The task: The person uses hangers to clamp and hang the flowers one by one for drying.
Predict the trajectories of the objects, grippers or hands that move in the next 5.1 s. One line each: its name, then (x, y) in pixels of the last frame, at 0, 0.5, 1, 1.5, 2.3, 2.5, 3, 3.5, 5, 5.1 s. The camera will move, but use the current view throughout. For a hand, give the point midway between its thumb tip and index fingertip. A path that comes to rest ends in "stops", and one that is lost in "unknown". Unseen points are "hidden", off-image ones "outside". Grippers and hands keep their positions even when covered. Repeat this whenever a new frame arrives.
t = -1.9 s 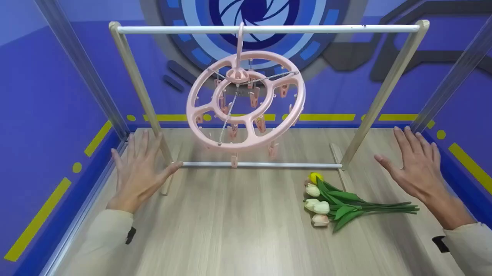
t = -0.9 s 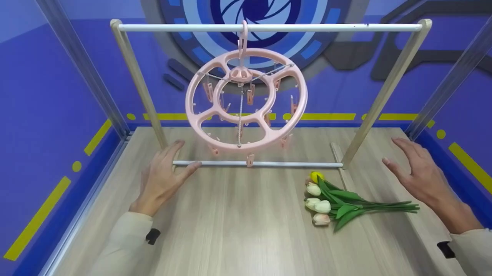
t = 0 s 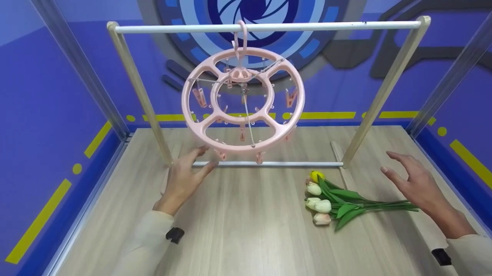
white tulip: (363, 205) (363, 205) (363, 205) (363, 205) (362, 204) (362, 204) (363, 204) (362, 197) (323, 179) (321, 178)
left hand: (216, 158) (225, 157) (232, 159) (228, 158) (227, 161) (227, 161) (228, 162) (227, 163) (239, 165) (240, 166)
right hand: (386, 164) (383, 167) (383, 171) (374, 186) (373, 207) (373, 207) (374, 208) (379, 201) (342, 182) (339, 181)

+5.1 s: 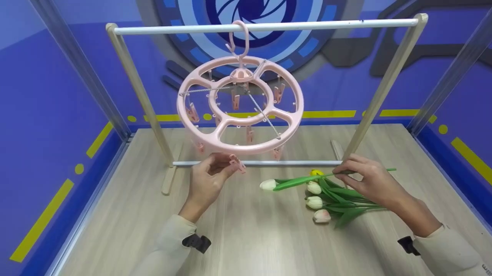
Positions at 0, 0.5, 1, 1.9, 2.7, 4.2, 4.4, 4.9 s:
pink round clip hanger: (241, 103) (242, 104) (243, 105) (247, 105) (249, 104) stops
white tulip: (320, 176) (304, 171) (290, 170) (272, 171) (268, 172) (266, 173) (267, 174) (272, 174)
left hand: (239, 165) (241, 165) (246, 167) (257, 168) (259, 168) (260, 168) (261, 168) (243, 167)
right hand: (338, 180) (319, 174) (304, 172) (285, 174) (281, 175) (279, 176) (280, 176) (287, 176)

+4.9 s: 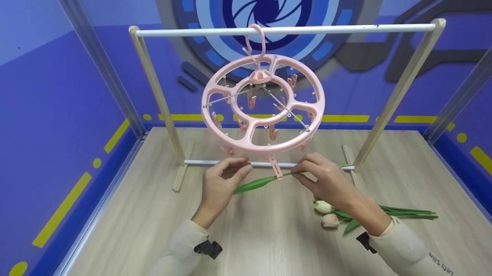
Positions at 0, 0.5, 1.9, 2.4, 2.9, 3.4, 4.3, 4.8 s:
pink round clip hanger: (262, 102) (264, 100) (255, 100) stops
white tulip: (281, 176) (290, 174) (290, 161) (295, 157) (291, 153) stops
left hand: (253, 167) (231, 157) (243, 160) (245, 162) (248, 164) stops
right hand: (296, 178) (304, 177) (317, 170) (339, 161) (361, 166) (372, 178) (376, 202) (379, 210)

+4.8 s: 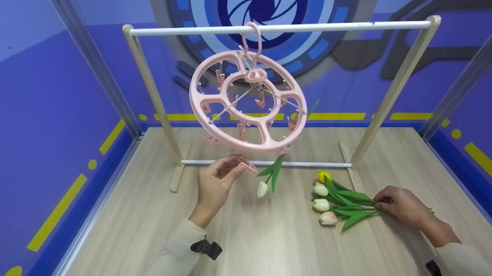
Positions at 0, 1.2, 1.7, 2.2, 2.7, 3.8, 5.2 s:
yellow tulip: (364, 199) (364, 177) (354, 177) (340, 180) (323, 180) (292, 173) (281, 171)
left hand: (247, 164) (249, 164) (250, 163) (255, 163) (260, 163) (272, 165) (274, 164)
right hand: (376, 207) (371, 185) (360, 184) (348, 186) (333, 184) (298, 177) (288, 176)

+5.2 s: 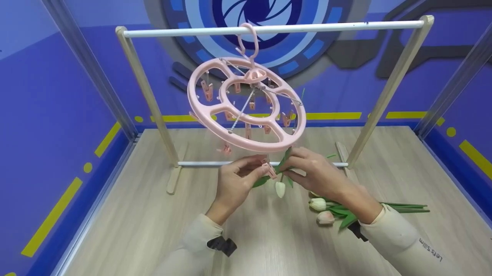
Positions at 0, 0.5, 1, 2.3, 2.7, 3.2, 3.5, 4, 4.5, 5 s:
yellow tulip: (277, 172) (277, 173) (280, 173) (286, 170) (286, 169) (294, 155) (294, 153) (288, 152) stops
left hand: (270, 165) (269, 166) (254, 162) (240, 157) (242, 155) (254, 161) (259, 163) stops
right hand: (284, 177) (284, 177) (288, 177) (296, 173) (296, 174) (296, 170) (299, 175) (324, 177) (345, 181) (359, 187)

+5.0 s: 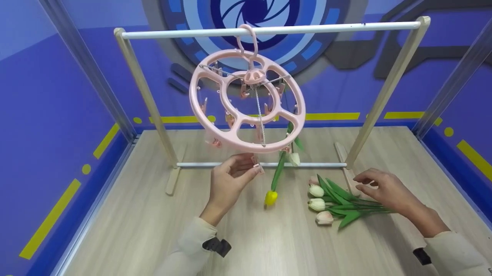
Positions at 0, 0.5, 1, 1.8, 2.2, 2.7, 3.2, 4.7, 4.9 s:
pink tulip: (355, 199) (355, 199) (355, 199) (361, 190) (362, 180) (356, 173) (338, 187) (296, 173) (294, 173)
left hand: (260, 165) (260, 166) (260, 166) (261, 167) (261, 167) (261, 166) (261, 166) (269, 165) (270, 165)
right hand: (357, 187) (365, 197) (370, 204) (373, 194) (368, 187) (363, 180) (347, 191) (302, 177) (299, 177)

